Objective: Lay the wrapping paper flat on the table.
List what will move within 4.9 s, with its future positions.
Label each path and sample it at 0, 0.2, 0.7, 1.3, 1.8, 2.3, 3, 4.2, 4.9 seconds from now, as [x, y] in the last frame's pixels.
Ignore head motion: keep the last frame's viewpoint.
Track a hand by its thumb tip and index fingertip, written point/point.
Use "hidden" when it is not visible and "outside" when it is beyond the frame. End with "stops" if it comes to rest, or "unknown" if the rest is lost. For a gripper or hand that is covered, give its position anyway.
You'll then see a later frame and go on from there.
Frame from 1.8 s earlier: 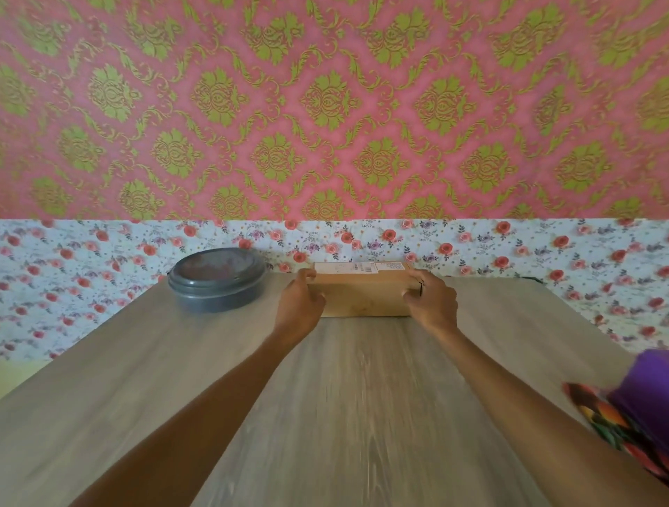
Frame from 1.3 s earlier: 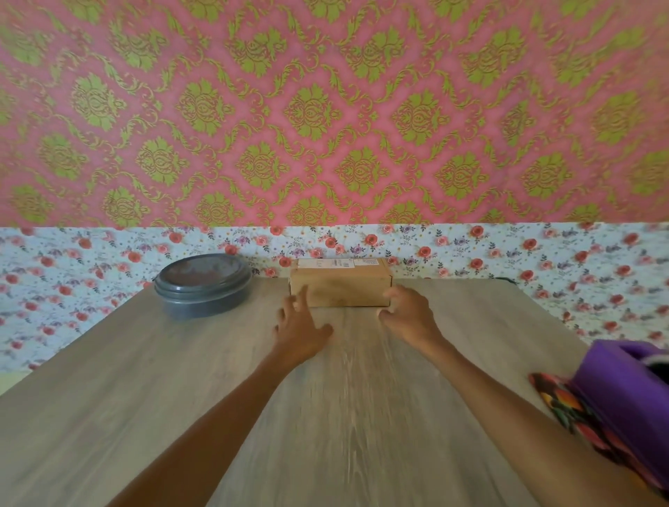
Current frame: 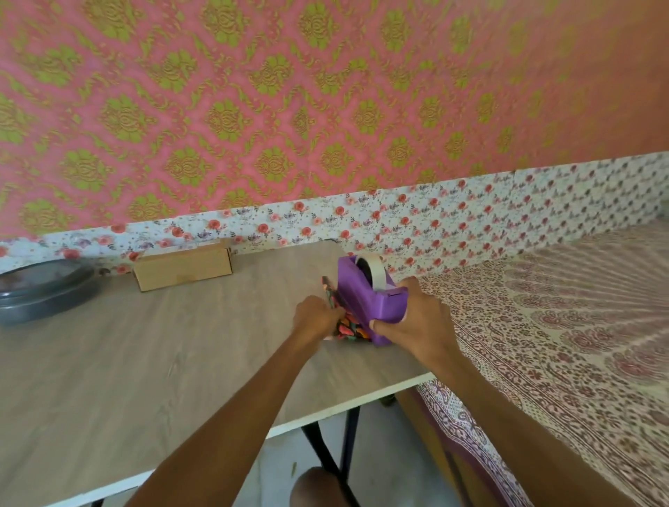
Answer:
tulip-patterned wrapping paper: [348, 325] [313, 290] [297, 294] [290, 289] [260, 301] [233, 297] [177, 312] [186, 328] [197, 341]
purple tape dispenser: [370, 296] [379, 294] [375, 302] [368, 299] [334, 294] stops
left hand: [343, 309]/[336, 320] [298, 276]/[293, 291] [273, 296]/[284, 288] [261, 291]/[269, 283] [227, 304]/[231, 294] [198, 314]/[184, 305] [78, 306]/[69, 299] [92, 351]/[80, 346] [129, 305]/[123, 317]
right hand: [372, 322]/[400, 289] [380, 315]/[409, 282] [374, 332]/[404, 293] [367, 328]/[393, 298] [324, 324]/[359, 282] [224, 300]/[228, 294] [138, 306]/[149, 306] [220, 327]/[208, 322] [155, 317]/[161, 317]

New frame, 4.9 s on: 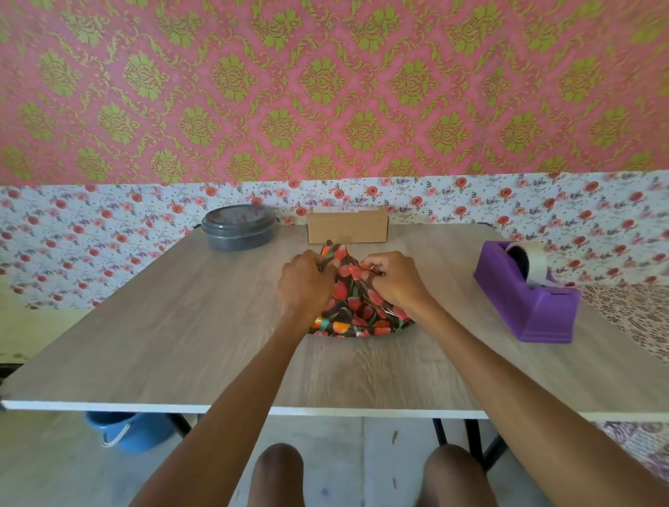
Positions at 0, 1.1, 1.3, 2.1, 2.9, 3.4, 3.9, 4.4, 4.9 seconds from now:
tulip-patterned wrapping paper: [353, 300] [361, 283] [370, 287] [372, 258] [364, 270] [367, 278] [366, 281] [370, 264] [370, 299]
left hand: [335, 257]/[326, 266] [335, 251]/[336, 254] [357, 260]/[361, 252] [346, 251]/[353, 254] [308, 251]/[294, 235] [342, 246]/[346, 241] [307, 249]/[307, 239] [357, 279]/[363, 253] [358, 273]/[350, 271]
right hand: [352, 273]/[355, 274] [365, 225]/[365, 249] [356, 226]/[364, 246] [382, 265]/[380, 260] [424, 266]/[428, 249] [391, 258]/[392, 267] [422, 299]/[423, 309] [396, 263]/[407, 280] [415, 304]/[416, 321]

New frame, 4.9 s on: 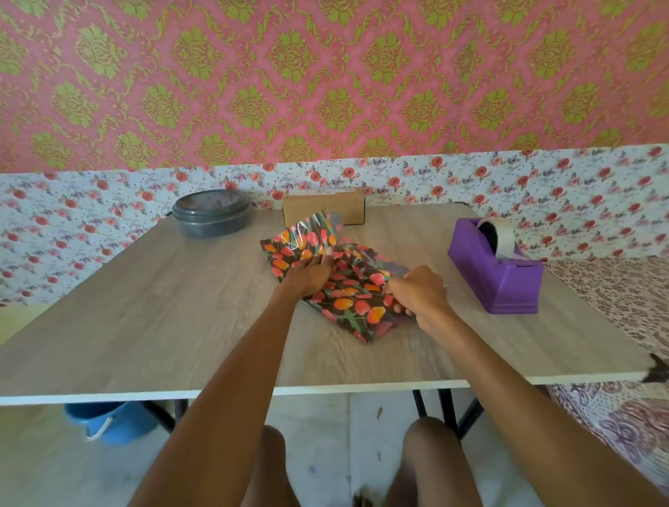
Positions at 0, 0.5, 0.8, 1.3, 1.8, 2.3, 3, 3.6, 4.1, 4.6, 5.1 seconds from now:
tulip-patterned wrapping paper: [345, 279] [350, 277] [351, 281] [350, 282] [355, 283] [349, 282] [347, 286] [350, 285] [338, 251] [346, 284] [358, 370]
left hand: [332, 254]/[326, 252] [335, 276]/[329, 243] [333, 283]/[333, 246] [346, 283]/[330, 263] [346, 281]/[327, 267] [319, 272]/[294, 266] [336, 270]/[334, 244] [339, 266]/[327, 247] [313, 198]/[311, 189] [308, 272]/[298, 265] [334, 386]/[324, 399]
right hand: [388, 282]/[389, 299] [363, 271]/[376, 256] [398, 251]/[388, 247] [392, 247]/[394, 252] [423, 259]/[426, 263] [436, 255]/[433, 264] [380, 248]/[372, 224] [388, 231]/[379, 232] [372, 174]/[360, 172] [352, 156]/[348, 245] [344, 308]/[342, 298]

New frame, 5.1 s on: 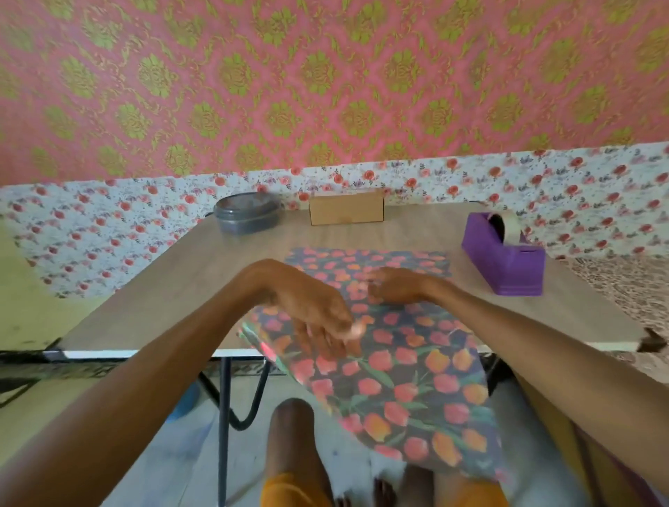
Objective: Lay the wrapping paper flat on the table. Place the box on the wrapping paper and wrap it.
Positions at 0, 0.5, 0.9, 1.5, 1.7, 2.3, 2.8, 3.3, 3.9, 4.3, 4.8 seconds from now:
brown cardboard box: [347, 208] [347, 208] [347, 208] [347, 208] [347, 208] [347, 208] [347, 208] [347, 208] [344, 205] [354, 208] [358, 236]
tulip-patterned wrapping paper: [378, 341] [361, 320] [361, 315] [358, 308] [353, 300] [360, 301] [355, 293] [347, 294] [354, 289] [354, 289] [362, 305]
left hand: [360, 335]/[352, 352] [328, 265]/[316, 263] [288, 260]/[288, 262] [291, 248]/[285, 249] [289, 220]/[286, 224] [335, 262]/[328, 245] [303, 234]/[294, 229] [293, 234]/[281, 232] [318, 195]/[309, 210] [322, 202]/[317, 207] [311, 206]/[314, 213]
right hand: [366, 289]/[364, 282] [359, 273]/[360, 255] [359, 269]/[361, 250] [357, 265]/[360, 248] [359, 265]/[360, 247] [360, 255]/[361, 241] [358, 220]/[380, 198] [353, 226]/[378, 206] [359, 192]/[381, 201] [380, 190]/[396, 207] [388, 213]/[394, 223]

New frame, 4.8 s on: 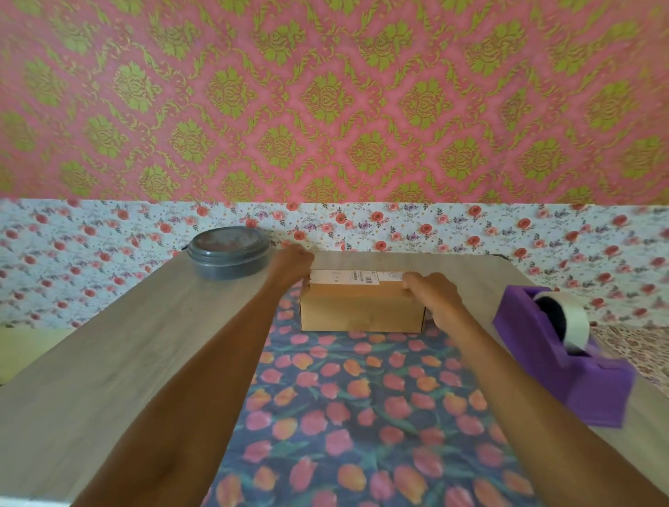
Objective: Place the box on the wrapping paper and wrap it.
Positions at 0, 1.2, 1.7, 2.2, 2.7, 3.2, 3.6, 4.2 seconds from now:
brown cardboard box: [363, 302] [360, 329] [367, 333] [364, 335] [361, 336] [362, 329] [367, 326] [382, 327]
left hand: [306, 256]/[308, 267] [334, 280]/[346, 279] [336, 296]/[358, 297] [343, 335]/[341, 303] [340, 331]/[328, 301] [337, 334]/[334, 297] [341, 330]/[343, 296] [371, 329]/[367, 296]
right hand: [403, 278]/[409, 287] [386, 347]/[392, 289] [438, 295]/[422, 296] [384, 337]/[374, 294] [389, 345]/[386, 300] [393, 348]/[391, 302] [396, 341]/[392, 297] [402, 346]/[400, 303]

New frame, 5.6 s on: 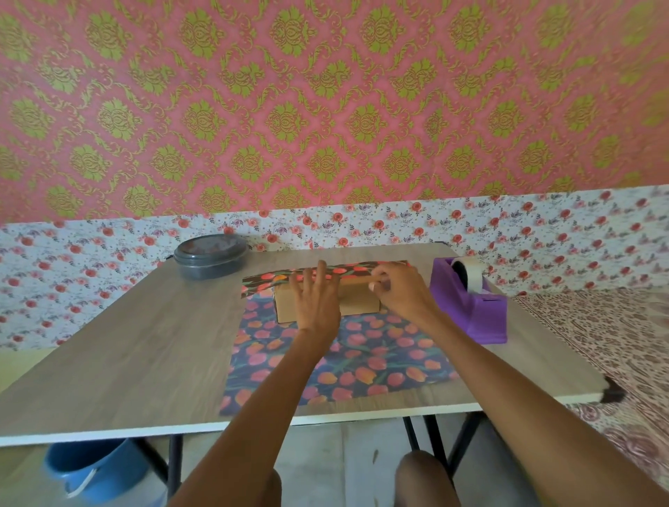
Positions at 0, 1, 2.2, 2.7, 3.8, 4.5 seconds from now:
purple tape dispenser: [469, 299] [448, 291] [445, 288] stops
right hand: [373, 285]/[371, 279] [446, 276]/[456, 284] [441, 288]/[441, 287] [449, 249]/[454, 258] [446, 296]/[458, 297] [445, 300]/[461, 304]

